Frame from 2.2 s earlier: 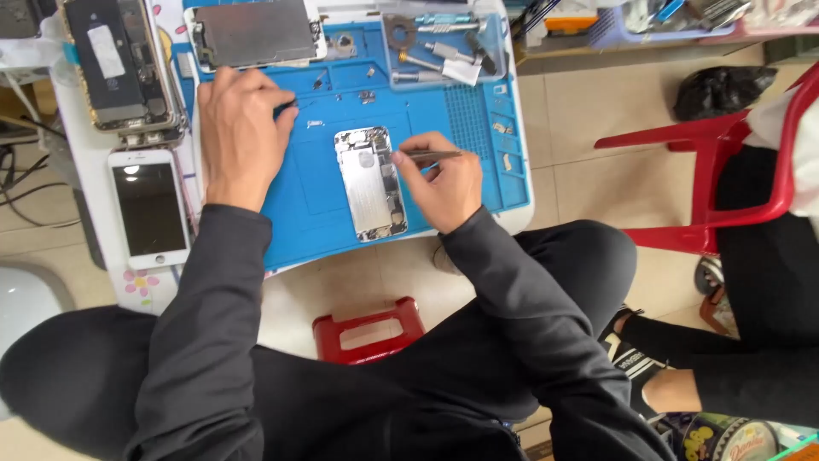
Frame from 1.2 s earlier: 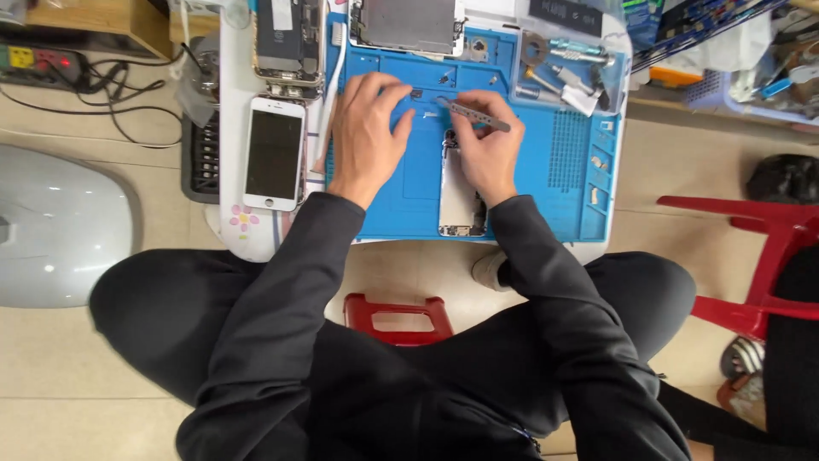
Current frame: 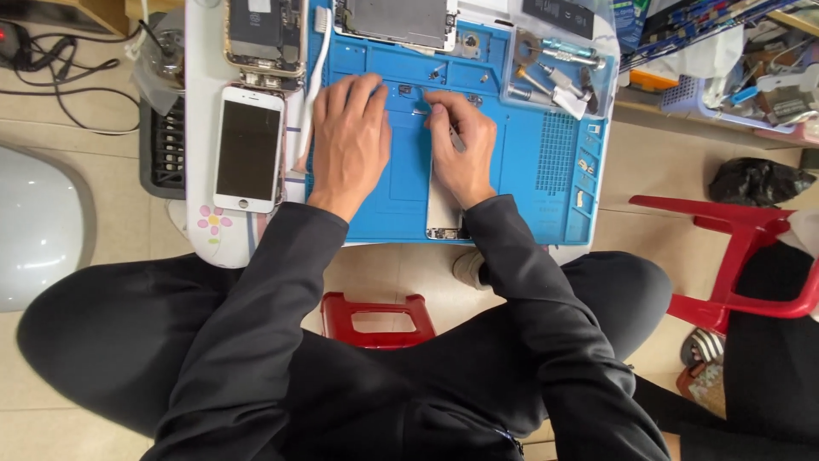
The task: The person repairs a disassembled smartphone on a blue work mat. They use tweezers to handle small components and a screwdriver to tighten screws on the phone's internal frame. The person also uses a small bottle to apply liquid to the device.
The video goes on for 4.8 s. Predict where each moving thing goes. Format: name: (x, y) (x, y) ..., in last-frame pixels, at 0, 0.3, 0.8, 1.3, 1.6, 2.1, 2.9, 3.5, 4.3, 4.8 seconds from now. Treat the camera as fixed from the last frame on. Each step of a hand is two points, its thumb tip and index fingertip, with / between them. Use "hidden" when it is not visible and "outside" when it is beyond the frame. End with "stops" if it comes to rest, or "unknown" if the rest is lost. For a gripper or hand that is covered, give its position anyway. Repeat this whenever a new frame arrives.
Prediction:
metal tweezers: (454, 134) (452, 135) (454, 141) (454, 139) (457, 138) (450, 139) (451, 138) (449, 140) (458, 140) (547, 164)
left hand: (384, 112)/(384, 91) (375, 113)/(385, 90) (383, 111)/(386, 89) (383, 111)/(390, 89) (385, 111)/(390, 89) (383, 112)/(388, 91) (383, 112)/(386, 91) (382, 112)/(386, 91) (383, 112)/(386, 90) (394, 121)/(402, 101)
right hand: (439, 106)/(424, 98) (436, 107)/(421, 100) (437, 110)/(420, 106) (438, 109)/(421, 103) (443, 106)/(426, 98) (433, 109)/(417, 101) (436, 111)/(419, 109) (433, 112)/(416, 108) (438, 111)/(427, 103) (517, 158)/(519, 153)

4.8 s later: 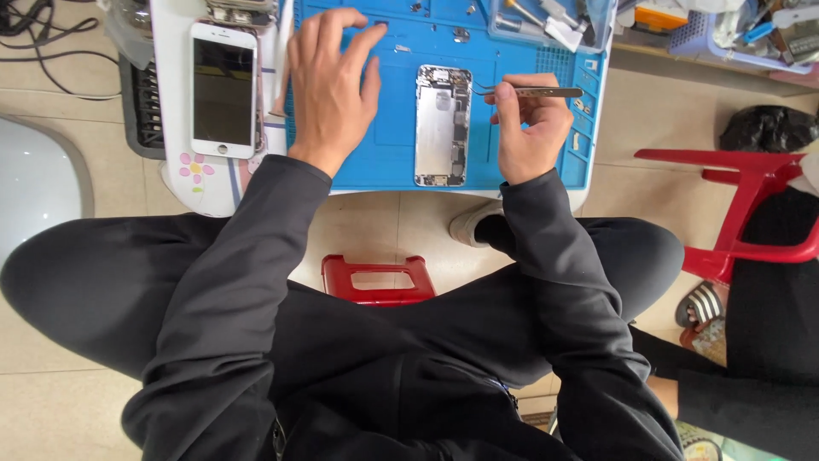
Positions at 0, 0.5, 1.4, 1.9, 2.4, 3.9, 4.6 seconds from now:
metal tweezers: (535, 92) (482, 142) (482, 137) (479, 143) (496, 133) (583, 124) (528, 136)
left hand: (372, 53)/(379, 28) (429, 167)/(422, 129) (426, 168)/(423, 133) (426, 147)/(415, 137) (426, 137)/(420, 136) (445, 147)/(455, 147) (445, 133)/(450, 131)
right hand: (503, 86)/(505, 82) (459, 137)/(458, 134) (467, 129)/(460, 130) (450, 143)/(443, 153) (468, 131)/(462, 133) (536, 119)/(518, 113) (500, 127)/(507, 109)

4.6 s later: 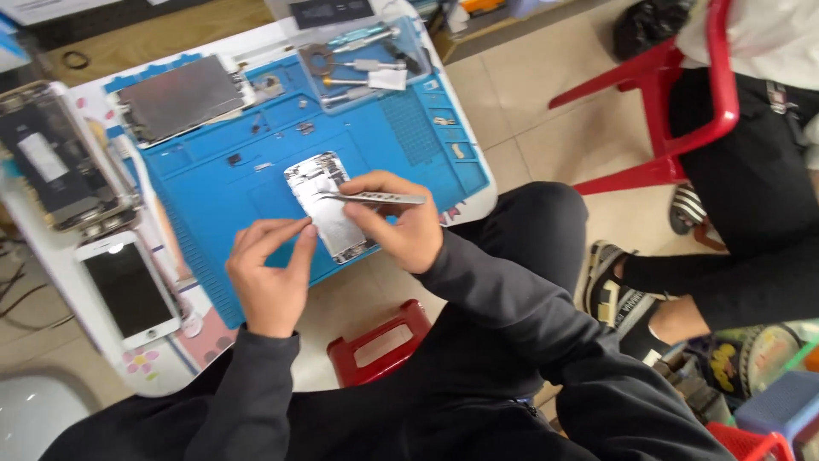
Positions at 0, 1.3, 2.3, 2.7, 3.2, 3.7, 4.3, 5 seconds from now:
metal tweezers: (374, 197) (372, 229) (383, 227) (379, 232) (379, 227) (344, 204) (302, 167) (262, 128)
left hand: (312, 227)/(315, 224) (296, 224)/(297, 223) (308, 228)/(305, 227) (308, 225)/(306, 226) (310, 227)/(306, 224) (287, 217)/(297, 216) (280, 220)/(258, 199) (349, 241)/(305, 201)
right hand: (344, 204)/(343, 186) (333, 222)/(337, 225) (346, 227)/(347, 234) (339, 233)/(344, 238) (341, 229)/(344, 235) (312, 211)/(307, 213) (268, 186)/(269, 187) (242, 144)/(246, 150)

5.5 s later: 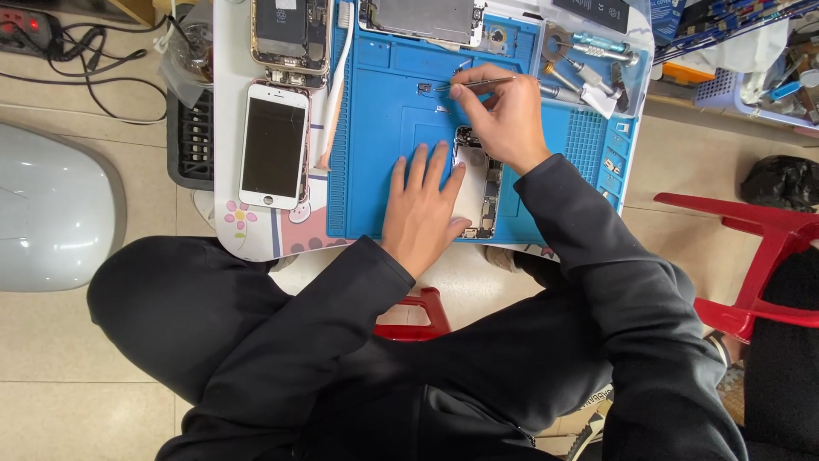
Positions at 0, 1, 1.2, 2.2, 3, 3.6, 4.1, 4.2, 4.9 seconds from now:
metal tweezers: (481, 83) (481, 81) (480, 82) (608, 98) (639, 160) (625, 147) (617, 158) stops
gray precision screwdriver: (589, 74) (589, 74) (589, 74) (589, 74) (589, 74) (589, 74) (589, 74) (589, 74) (611, 63)
left hand: (470, 222)/(460, 167) (471, 222)/(460, 165) (469, 222)/(460, 166) (470, 221)/(460, 164) (474, 208)/(465, 162) (477, 210)/(467, 156) (477, 179)/(475, 136) (478, 180)/(475, 133) (475, 181)/(470, 140)
right hand: (456, 85)/(450, 87) (455, 84)/(451, 92) (455, 85)/(451, 93) (562, 83)/(555, 76) (620, 146)/(612, 140) (609, 140)/(603, 133) (630, 99)/(624, 92) (620, 87)/(616, 81) (613, 72)/(623, 60)

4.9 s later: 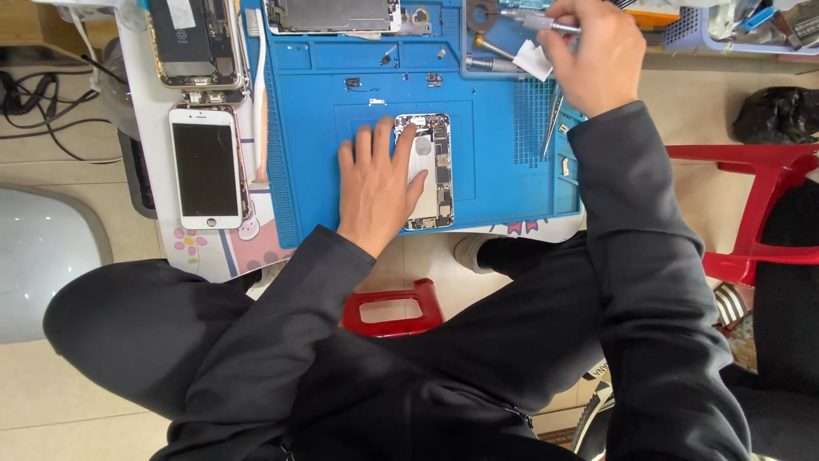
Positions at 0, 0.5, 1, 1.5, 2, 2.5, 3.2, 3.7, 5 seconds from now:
open silver phone housing: (426, 172) (426, 172) (426, 172) (423, 165) (423, 165) (429, 162) (432, 158) (404, 161) (422, 135)
gray precision screwdriver: (543, 23) (586, 55) (468, 158) (452, 145) (451, 141) (467, 131) (456, 147) (435, 188) (445, 162)
left hand: (424, 169)/(408, 128) (427, 186)/(411, 132) (442, 232)/(443, 203) (436, 226)/(440, 209) (432, 226)/(439, 207) (444, 211)/(449, 209) (451, 202)/(455, 196) (408, 174)/(390, 118) (401, 155)/(398, 151)
right hand: (547, 32)/(554, 18) (576, 52)/(583, 49) (471, 157)/(453, 128) (450, 145)/(443, 115) (463, 141)/(444, 113) (474, 137)/(442, 110) (454, 154)/(442, 134) (417, 196)/(427, 183) (443, 169)/(453, 175)

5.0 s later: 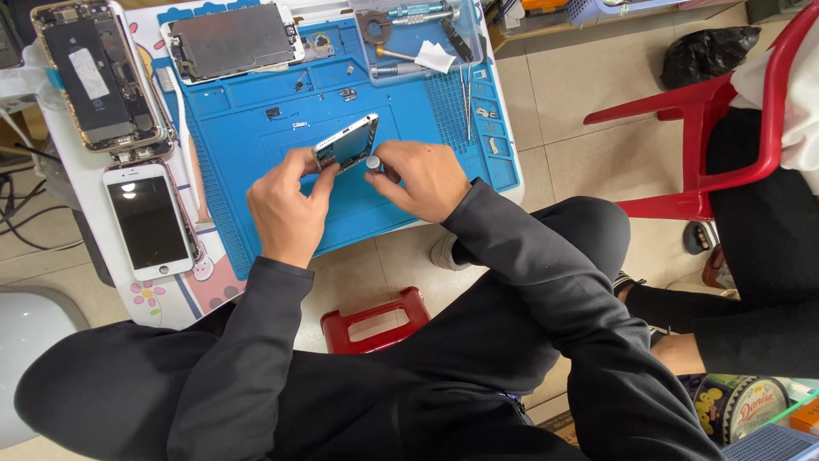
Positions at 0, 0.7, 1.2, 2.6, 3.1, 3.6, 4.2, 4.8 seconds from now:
gray precision screwdriver: (374, 164) (378, 163) (363, 169) (375, 150) (372, 148) (366, 150) (356, 153) hidden
left hand: (330, 166)/(324, 162) (336, 167)/(320, 161) (335, 168)/(316, 162) (325, 177)/(329, 147) (328, 176)/(326, 142) (328, 175)/(328, 140) (328, 175)/(325, 132) (330, 175)/(327, 133)
right hand: (372, 170)/(384, 174) (378, 170)/(381, 163) (369, 176)/(367, 164) (365, 158)/(368, 158) (359, 154)/(363, 151) (355, 157)/(358, 152) (346, 152)/(350, 146) (349, 145)/(336, 149)

